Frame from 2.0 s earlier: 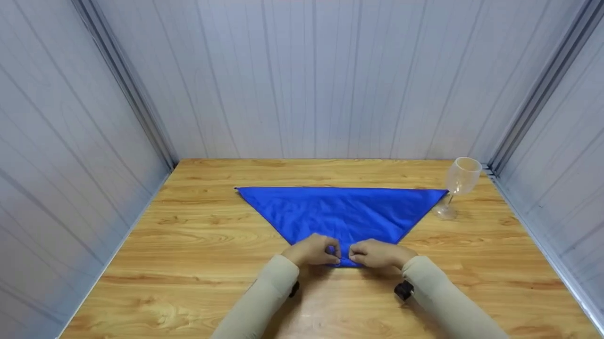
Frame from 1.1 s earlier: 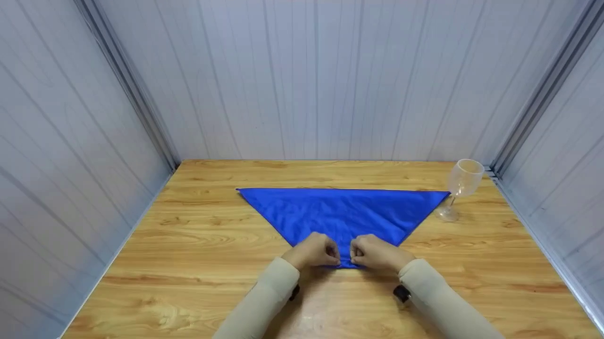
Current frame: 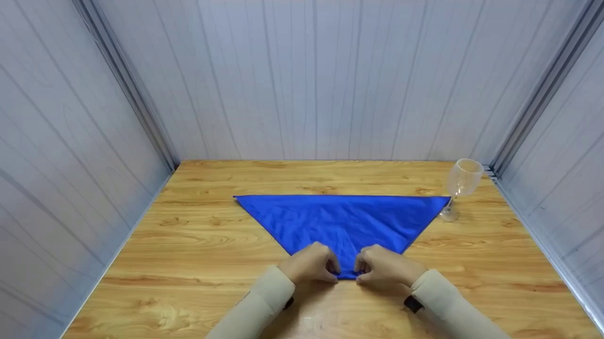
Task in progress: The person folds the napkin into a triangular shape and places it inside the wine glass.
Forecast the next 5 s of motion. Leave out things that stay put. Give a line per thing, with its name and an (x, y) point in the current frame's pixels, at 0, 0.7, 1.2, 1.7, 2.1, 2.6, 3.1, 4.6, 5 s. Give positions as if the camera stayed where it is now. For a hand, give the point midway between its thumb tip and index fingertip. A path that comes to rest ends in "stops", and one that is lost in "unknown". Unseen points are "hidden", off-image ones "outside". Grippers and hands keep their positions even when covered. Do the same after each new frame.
left hand: (336, 276) (333, 267) (332, 265) (331, 264) (331, 264) (331, 262) (333, 262) (330, 275) (328, 270)
right hand: (354, 276) (355, 277) (354, 271) (354, 261) (354, 260) (355, 261) (354, 262) (358, 280) (359, 281)

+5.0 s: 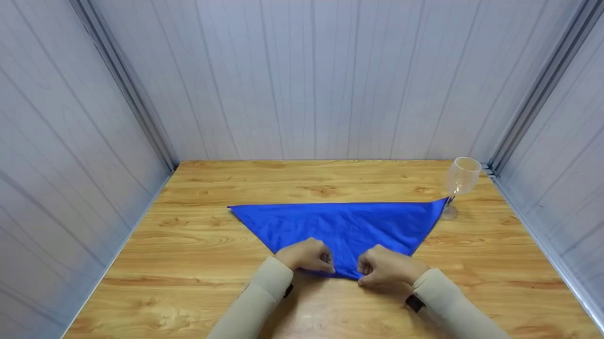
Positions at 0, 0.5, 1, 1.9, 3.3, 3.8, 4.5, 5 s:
right hand: (358, 279) (357, 273) (358, 264) (360, 265) (362, 278) (361, 275) (359, 267) (356, 260)

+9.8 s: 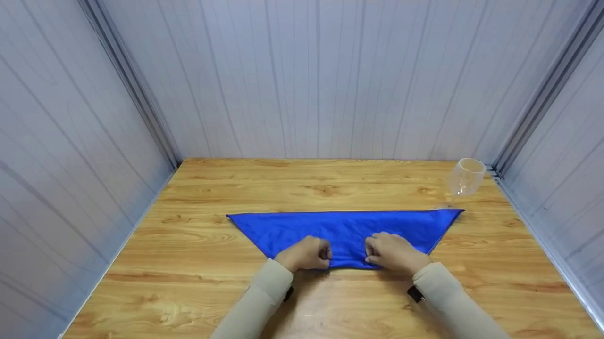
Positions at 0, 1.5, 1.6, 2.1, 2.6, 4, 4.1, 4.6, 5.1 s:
right hand: (365, 256) (368, 270) (368, 270) (369, 267) (369, 263) (371, 250) (371, 250) (372, 254) (369, 258)

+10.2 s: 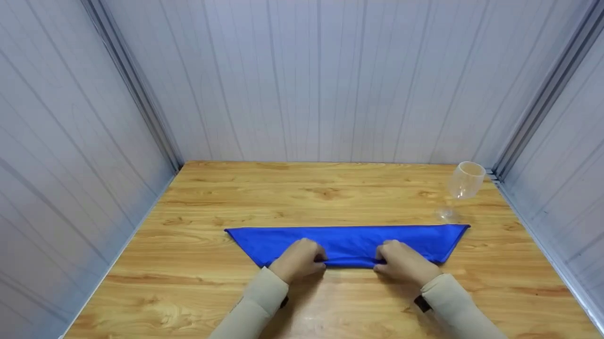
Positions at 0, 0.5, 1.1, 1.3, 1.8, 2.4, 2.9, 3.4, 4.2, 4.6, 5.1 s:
right hand: (376, 265) (375, 263) (374, 261) (374, 261) (373, 253) (371, 248) (371, 248) (372, 248) (370, 255) (372, 261) (373, 261)

